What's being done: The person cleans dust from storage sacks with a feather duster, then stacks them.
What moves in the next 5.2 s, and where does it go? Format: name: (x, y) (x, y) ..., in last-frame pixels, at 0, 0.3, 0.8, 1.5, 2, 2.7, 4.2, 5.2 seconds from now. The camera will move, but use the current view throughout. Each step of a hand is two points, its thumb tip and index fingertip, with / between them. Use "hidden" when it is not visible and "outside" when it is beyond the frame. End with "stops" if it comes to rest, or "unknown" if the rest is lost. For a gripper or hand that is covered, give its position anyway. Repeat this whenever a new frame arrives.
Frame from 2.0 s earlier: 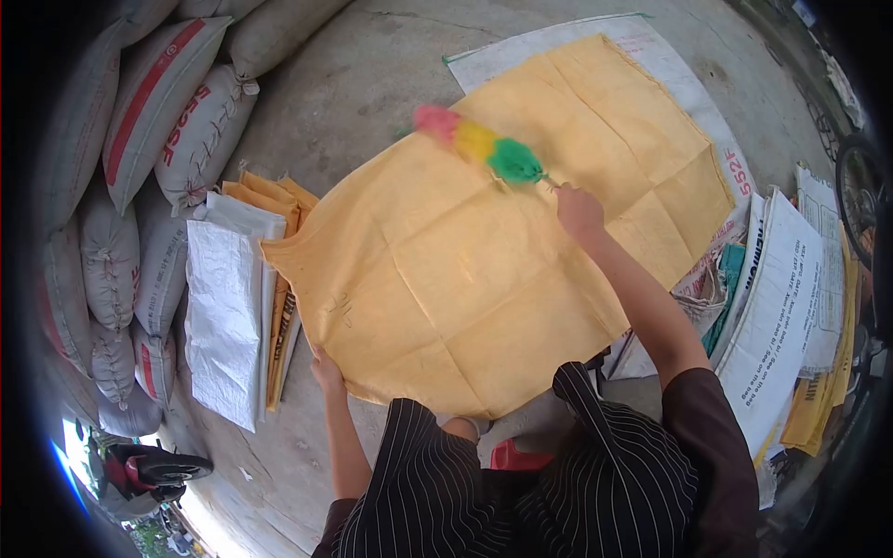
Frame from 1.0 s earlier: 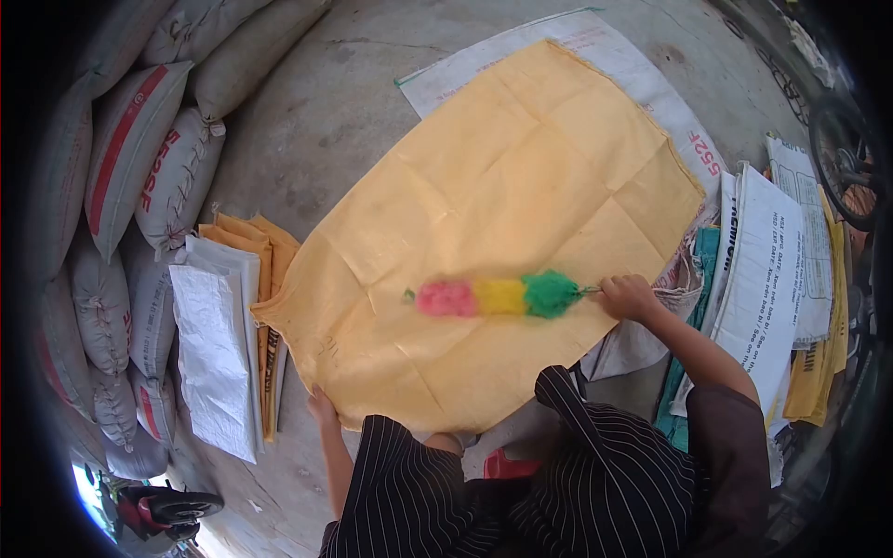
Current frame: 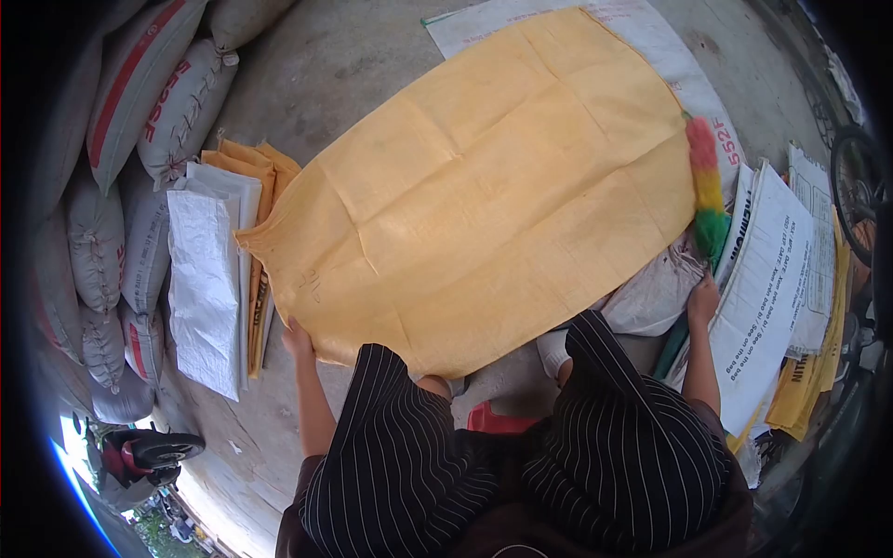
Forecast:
pink, yellow and green feather duster: (707, 193) (637, 210) (735, 210) hidden hidden (764, 156) (540, 132) (659, 146)
pale orange woven urea sack: (474, 195) (480, 195) (476, 198) (470, 165) (515, 105) (540, 128) (513, 146) (504, 139)
left hand: (291, 315)/(299, 323) (301, 318)/(310, 322) (301, 335)/(310, 329) (218, 52)/(254, 26) (649, 41)/(605, 4) (470, 195)/(435, 193) (450, 236)/(452, 240) (541, 274)/(535, 243)
right hand: (708, 273)/(704, 277) (668, 289)/(667, 301) (701, 288)/(693, 294) (535, 270)/(537, 270) (530, 263)/(534, 277) (720, 235)/(708, 232) (602, 220)/(605, 232) (631, 246)/(634, 244)

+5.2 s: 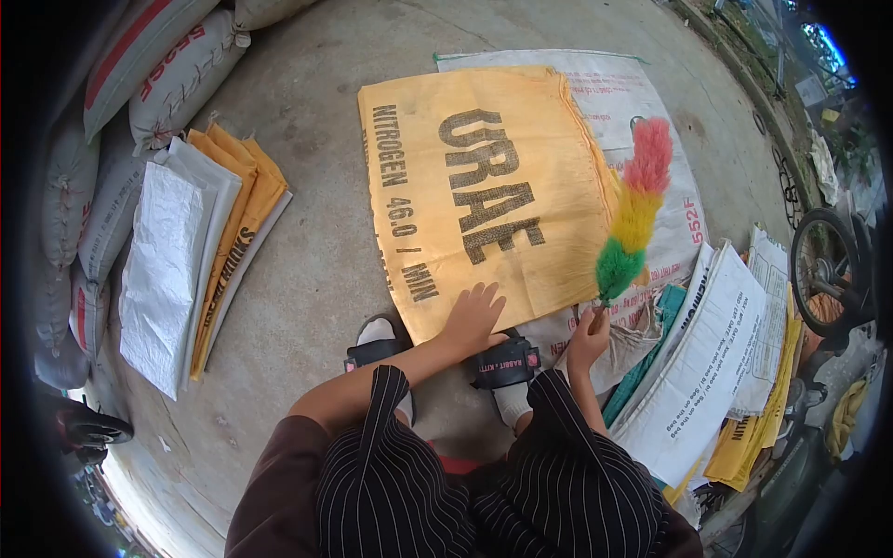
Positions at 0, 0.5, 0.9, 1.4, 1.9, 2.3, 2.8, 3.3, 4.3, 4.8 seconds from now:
pink, yellow and green feather duster: (632, 223) (689, 219) (506, 215) (530, 183) (558, 187) (561, 191) (501, 202) (446, 220) (556, 193) (610, 193)
pale orange woven urea sack: (491, 195) (501, 196) (501, 208) (492, 204) (485, 203) (477, 196) (471, 196) (426, 212) (440, 195) (444, 180)
left hand: (503, 328)/(502, 299) (499, 330)/(502, 321) (417, 257)/(388, 245) (406, 172)/(383, 157) (405, 179)/(373, 171) (366, 169)/(361, 176) (374, 196)/(361, 205) (356, 170)/(352, 143) (383, 178)/(370, 181) (390, 129)/(396, 129)
right hand: (590, 311)/(593, 309) (642, 282)/(654, 292) (547, 305)/(547, 312) (558, 293)/(555, 307) (571, 296)/(565, 313) (577, 303)/(571, 318) (536, 288)/(539, 300) (497, 302)/(501, 311) (547, 293)/(557, 290) (585, 299)/(591, 296)

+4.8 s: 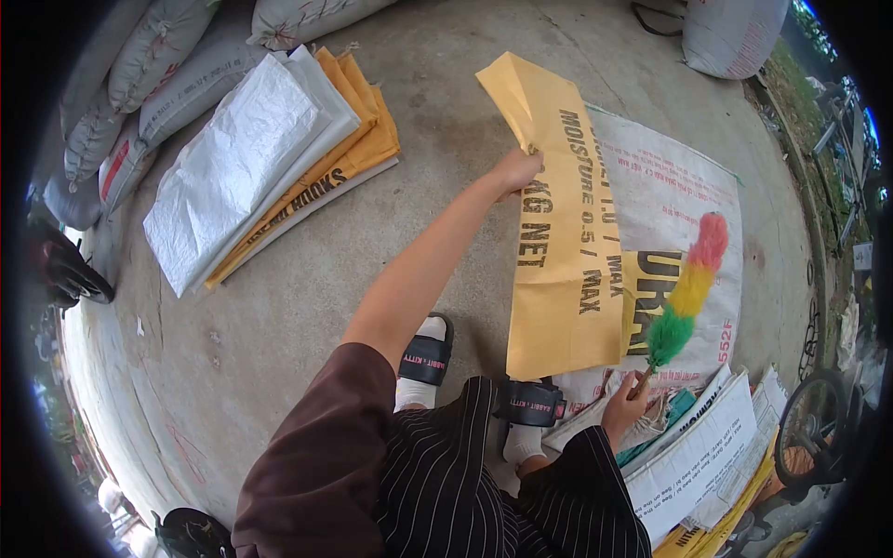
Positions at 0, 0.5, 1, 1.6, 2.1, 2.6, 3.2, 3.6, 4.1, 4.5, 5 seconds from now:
pink, yellow and green feather duster: (688, 296) (479, 236) (371, 210) (284, 127) (261, 99) (272, 107) (688, 195) (698, 258) (436, 236) (659, 259) (699, 275)
pale orange woven urea sack: (565, 223) (344, 11) (253, 158) (186, 141) (231, 167) (231, 162) stops
bright yellow woven sack: (650, 300) (650, 300) (650, 300) (650, 300) (650, 300) (650, 300) (650, 300) (640, 301) (601, 282) (586, 279) (577, 284)
left hand: (543, 155)/(542, 156) (230, 30)/(245, 17) (198, 223)/(207, 219) (131, 226)/(135, 206) (199, 224)/(212, 220) (209, 216)/(228, 213) (427, 278)/(423, 271) (494, 362)/(501, 341) (513, 308)/(504, 298) (507, 279)/(534, 246) (540, 248)/(541, 248)
right hand: (631, 376)/(635, 375) (583, 342)/(585, 354) (480, 292)/(486, 302) (361, 242)/(364, 253) (318, 221)/(324, 226) (330, 162)/(339, 176) (666, 294)/(685, 293) (668, 328)/(673, 338) (548, 367)/(552, 345) (612, 351)/(620, 349) (651, 364)/(648, 365)

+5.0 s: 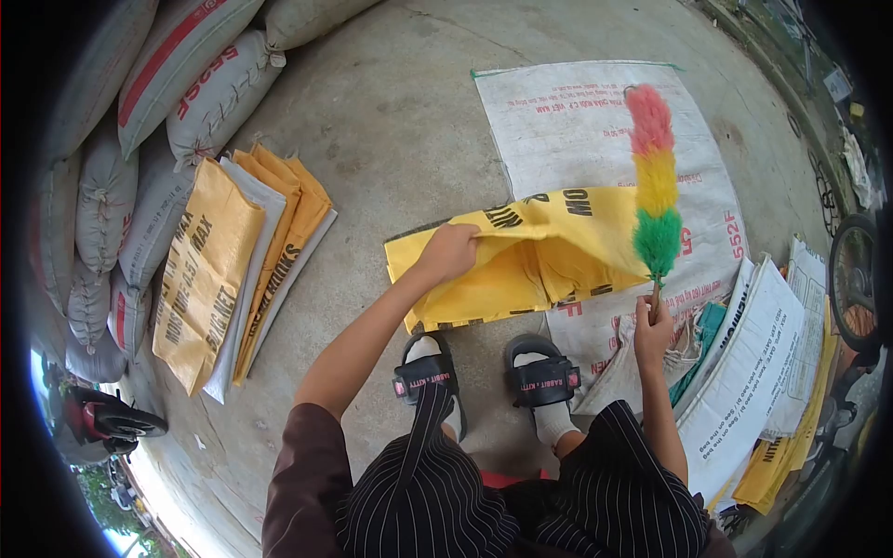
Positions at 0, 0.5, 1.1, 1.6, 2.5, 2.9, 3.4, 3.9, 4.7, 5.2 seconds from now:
pink, yellow and green feather duster: (656, 187) (603, 179) (573, 196) (563, 169) (734, 108) (749, 302) (754, 256) (752, 173) (720, 261) (804, 181)
bright yellow woven sack: (516, 258) (454, 198) (457, 208) (491, 253) (506, 255) (495, 254) (451, 276) (399, 303) (551, 253) (622, 182)
left hand: (470, 240)/(474, 237) (294, 100)/(295, 106) (452, 280)/(445, 265) (506, 396)/(517, 374) (389, 319)/(394, 317) (335, 400)/(343, 389) unknown
right hand: (642, 302)/(641, 303) (609, 306)/(613, 295) (596, 316)/(596, 310) (586, 298)/(609, 268) (705, 207)/(705, 223) (690, 315)/(683, 326) unknown

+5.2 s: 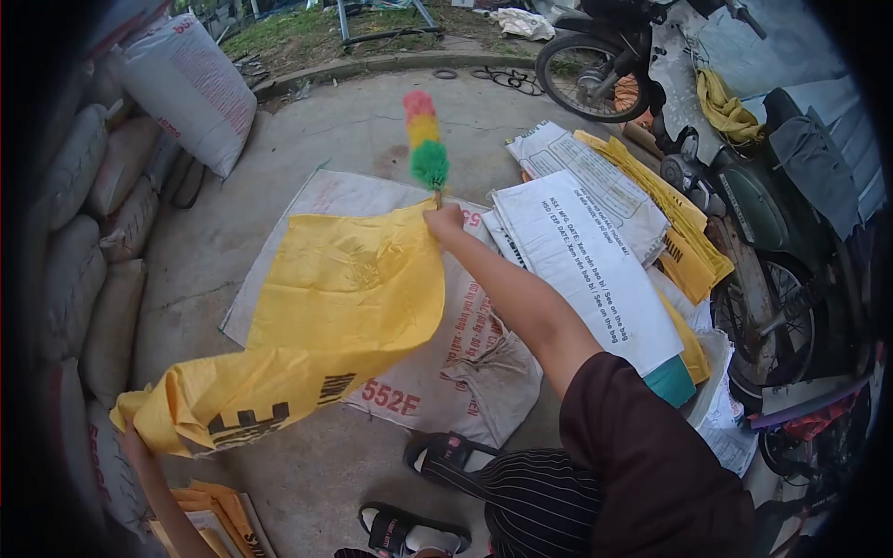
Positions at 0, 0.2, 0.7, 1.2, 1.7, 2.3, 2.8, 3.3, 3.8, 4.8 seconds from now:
pink, yellow and green feather duster: (426, 137) (401, 30) (410, 166) (200, 440) (223, 471) (429, 263) (402, 321) (315, 347) (408, 226) (348, 212)
bright yellow woven sack: (321, 321) (218, 273) (292, 355) (343, 359) (342, 383) (344, 390) (346, 384) (341, 384) stops
right hand: (425, 213)/(439, 214) (428, 123)/(438, 119) (452, 218)/(469, 209) (343, 485)/(303, 456) (320, 462)/(341, 461) (478, 311)/(484, 316) (475, 323)/(483, 323) (400, 364)/(409, 362) (451, 268)/(459, 272) (401, 247)/(408, 252)

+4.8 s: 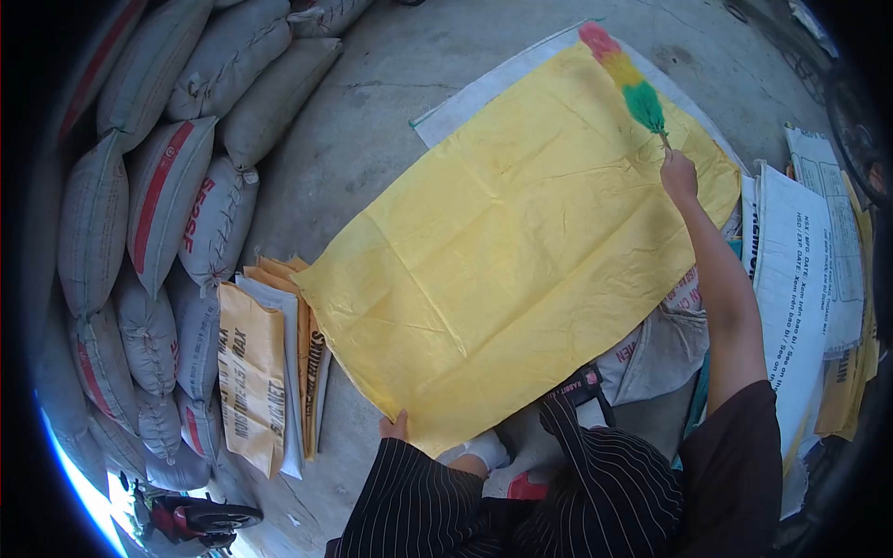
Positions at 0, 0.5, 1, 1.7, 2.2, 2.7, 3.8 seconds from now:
pink, yellow and green feather duster: (627, 78) (569, 214) (487, 398) (427, 313) (384, 284) (414, 273) hidden
bright yellow woven sack: (509, 244) (504, 244) (496, 257) (486, 263) (492, 264) (398, 344) (365, 456)
left hand: (404, 412)/(401, 413) (415, 374)/(410, 377) (402, 413)/(415, 415) (396, 406)/(407, 416) (395, 409)/(405, 418) (400, 422)/(403, 422) (396, 464)/(390, 453)
right hand: (667, 151)/(669, 160) (617, 311)/(623, 321) (576, 354)/(592, 348) (506, 296)/(521, 290) (459, 265)/(475, 262) (473, 294)/(487, 289) (366, 489)/(371, 479)

